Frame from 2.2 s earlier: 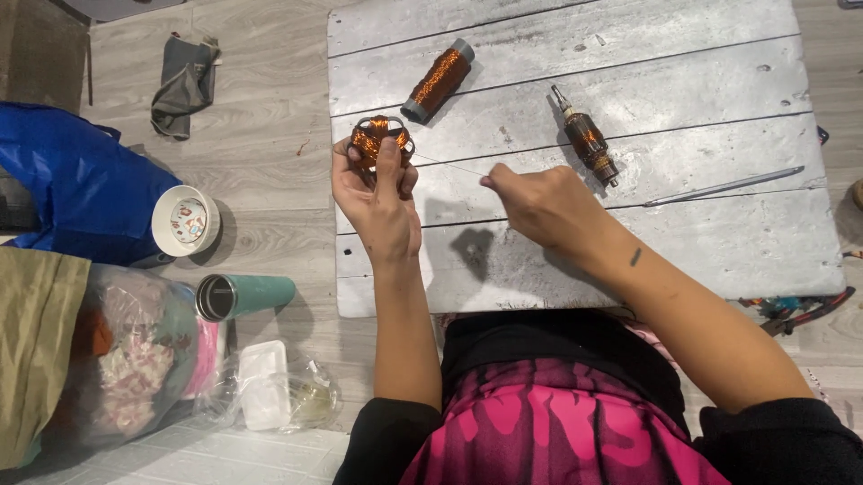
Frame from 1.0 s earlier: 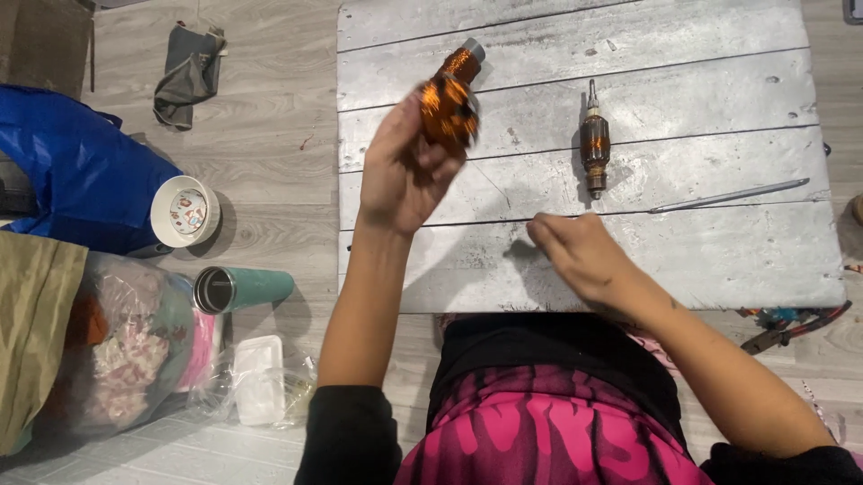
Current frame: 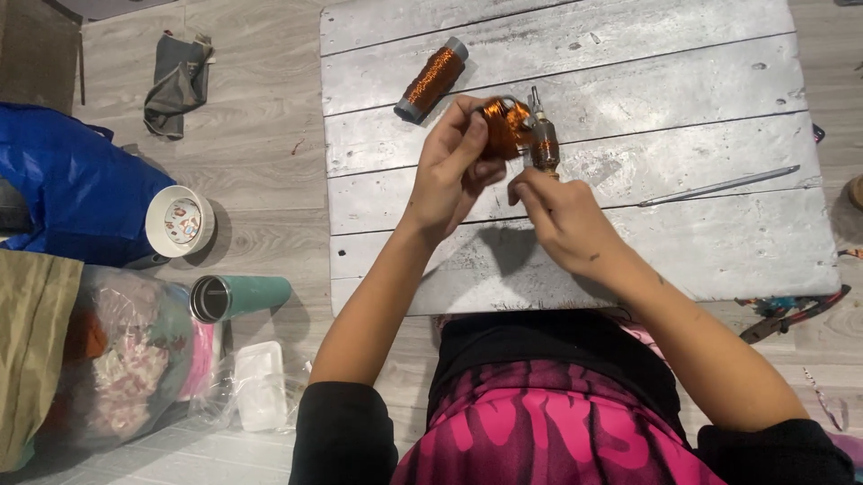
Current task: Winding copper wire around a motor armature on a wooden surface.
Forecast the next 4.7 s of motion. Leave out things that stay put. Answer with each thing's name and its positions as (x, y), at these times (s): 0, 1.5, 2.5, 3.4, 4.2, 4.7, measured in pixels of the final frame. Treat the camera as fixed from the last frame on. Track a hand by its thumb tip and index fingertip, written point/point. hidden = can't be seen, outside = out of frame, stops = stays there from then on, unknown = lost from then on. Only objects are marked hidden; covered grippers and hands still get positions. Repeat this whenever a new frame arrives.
copper wire coil on round frame: (504, 128) (487, 217) (467, 75) (479, 114) (491, 164) (494, 126)
motor armature with metal shaft: (543, 143) hidden (609, 299) hidden hidden hidden
left hand: (482, 118)/(497, 115) (488, 208)/(484, 207) (446, 71)/(458, 68) (475, 103)/(476, 108) (494, 152)/(490, 157) (503, 119)/(489, 123)
right hand: (526, 188)/(512, 199) (509, 191)/(517, 198) (502, 138)/(502, 144) (497, 138)/(488, 133) (523, 123)/(524, 142) (504, 166)/(514, 171)

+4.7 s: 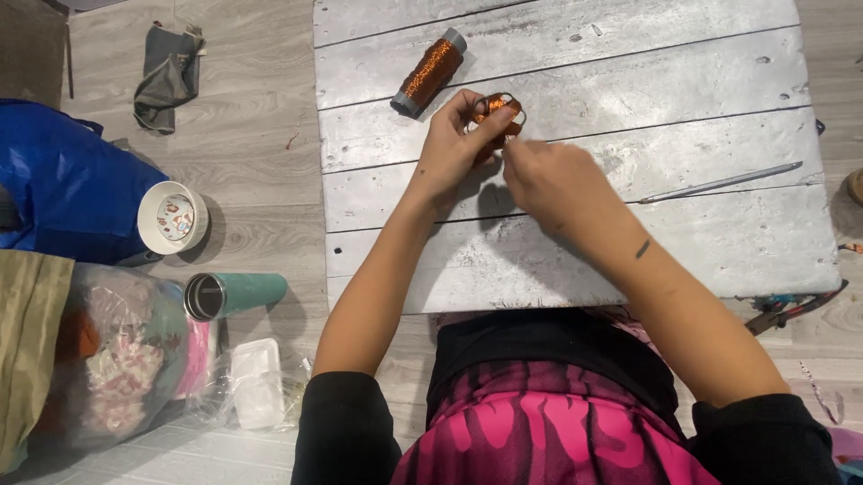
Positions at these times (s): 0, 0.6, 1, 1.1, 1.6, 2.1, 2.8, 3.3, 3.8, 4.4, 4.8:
copper wire coil on round frame: (498, 120) (483, 105) (482, 103) (483, 104) (475, 103) (387, 68) (283, 69) (288, 71) (190, 115) (0, 146) (203, 41)
motor armature with metal shaft: hidden hidden hidden hidden hidden (640, 276) (625, 113) (639, 108) stops
left hand: (508, 112)/(492, 116) (489, 96)/(475, 105) (488, 95)/(470, 103) (487, 94)/(469, 103) (473, 93)/(468, 100) (371, 56)/(401, 47) (248, 68)/(281, 37) (253, 69)/(286, 38) (150, 114)/(170, 94) outside (185, 29)/(184, 11)
right hand: (507, 161)/(517, 166) (567, 318)/(584, 302) (569, 309)/(572, 277) (571, 309)/(572, 277) (579, 330)/(577, 311) (660, 291)/(646, 253) (629, 127)/(636, 105) (499, 150)/(496, 109) (538, 108)/(531, 111) (575, 73)/(560, 80) (481, 171)/(472, 9)

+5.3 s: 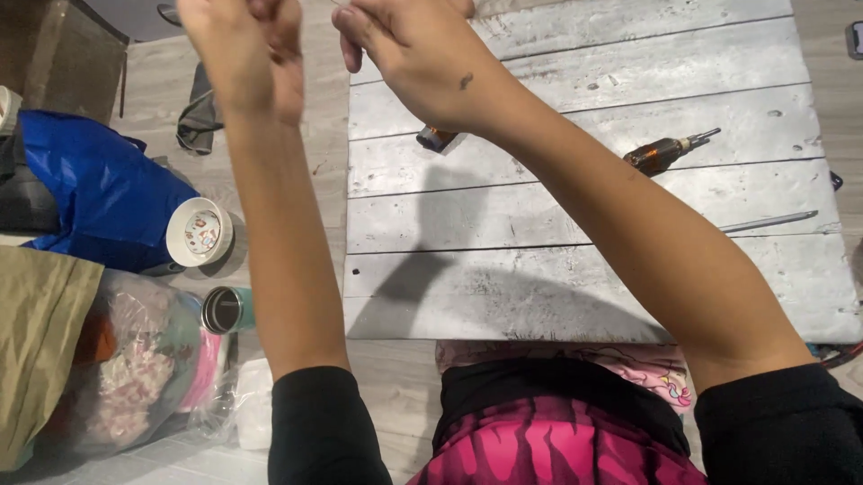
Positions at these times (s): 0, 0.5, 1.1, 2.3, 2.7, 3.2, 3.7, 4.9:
copper wire coil on round frame: hidden hidden outside (487, 107) (496, 129) (503, 153) (484, 106) (492, 127)
left hand: outside outside (413, 5)/outside (496, 111)/(481, 103) (501, 125)/(487, 119) (508, 144)/(501, 148) (483, 99)/(480, 105) (495, 118)/(488, 124)
right hand: (346, 15)/(363, 66) (423, 114)/(435, 156) (503, 255)/(493, 69) (508, 150)/(500, 167) (524, 137)/(517, 144) (537, 116)/(539, 118) (514, 148)/(519, 149) (520, 145)/(520, 142)

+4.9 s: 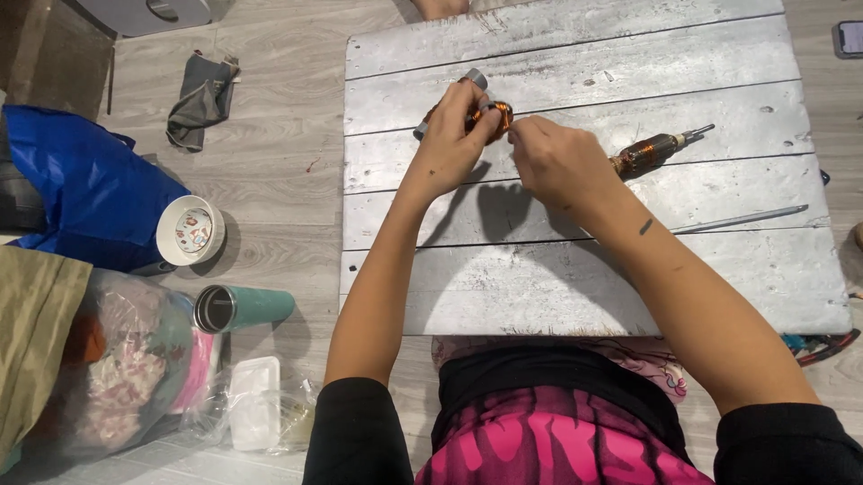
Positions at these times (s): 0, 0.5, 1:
copper wire coil on round frame: (491, 121) (484, 96) (494, 137)
left hand: (495, 112)/(487, 117) (464, 85)/(474, 80) (500, 129)/(491, 132)
right hand: (520, 139)/(520, 136) (517, 146)/(506, 143) (534, 124)/(532, 128)

